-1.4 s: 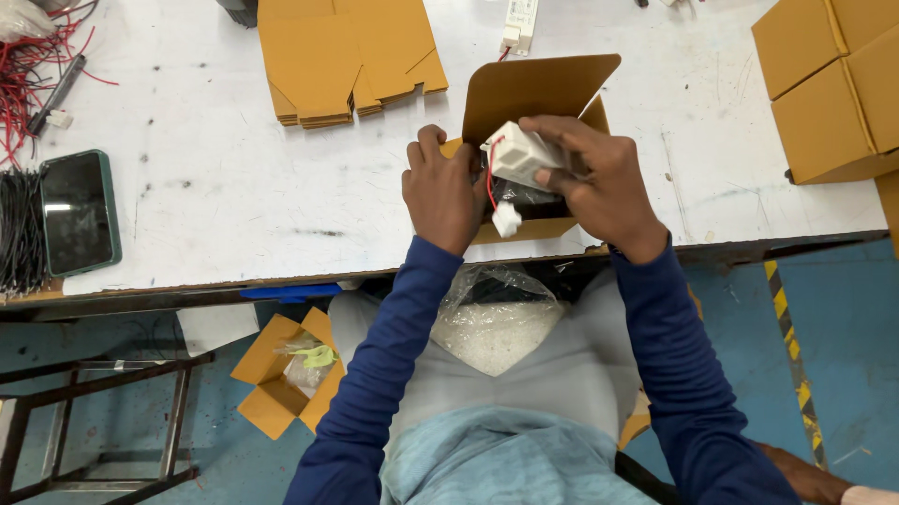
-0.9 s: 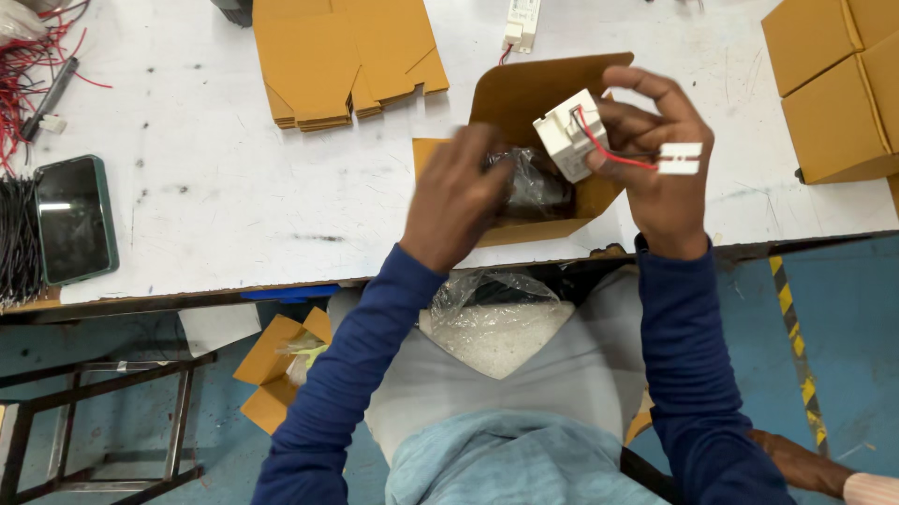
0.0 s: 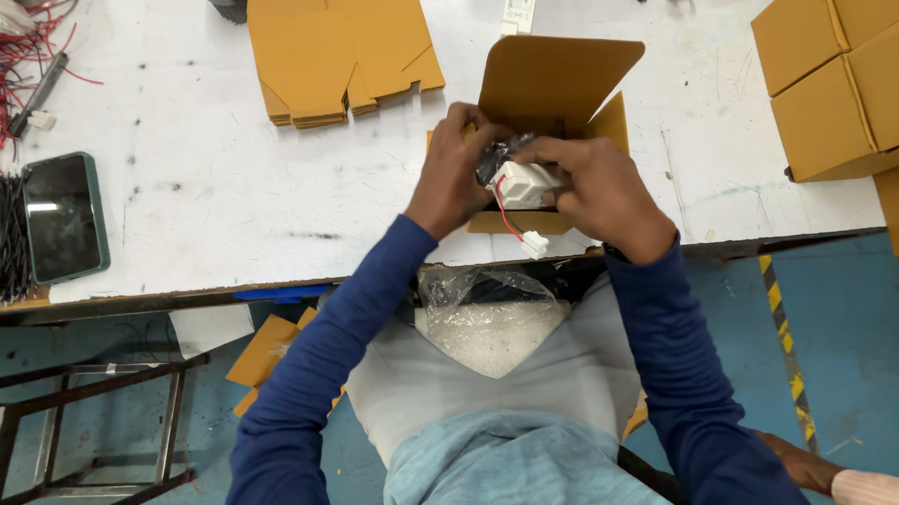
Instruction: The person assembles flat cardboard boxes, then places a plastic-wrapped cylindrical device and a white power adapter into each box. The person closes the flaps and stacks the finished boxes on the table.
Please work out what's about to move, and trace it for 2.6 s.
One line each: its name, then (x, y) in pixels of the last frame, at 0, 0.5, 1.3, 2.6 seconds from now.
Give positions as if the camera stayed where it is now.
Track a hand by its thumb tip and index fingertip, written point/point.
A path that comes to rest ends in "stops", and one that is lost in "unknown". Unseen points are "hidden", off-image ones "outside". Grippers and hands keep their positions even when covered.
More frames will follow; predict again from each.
white power adapter with red and black wires: (527, 185) (511, 198) (501, 210) (520, 210)
left hand: (508, 182)/(509, 133) (491, 181)/(500, 132) (501, 149)/(494, 140) (520, 212)/(484, 106)
right hand: (551, 193)/(517, 151) (541, 208)/(506, 173) (504, 216)/(504, 210) (537, 195)/(542, 180)

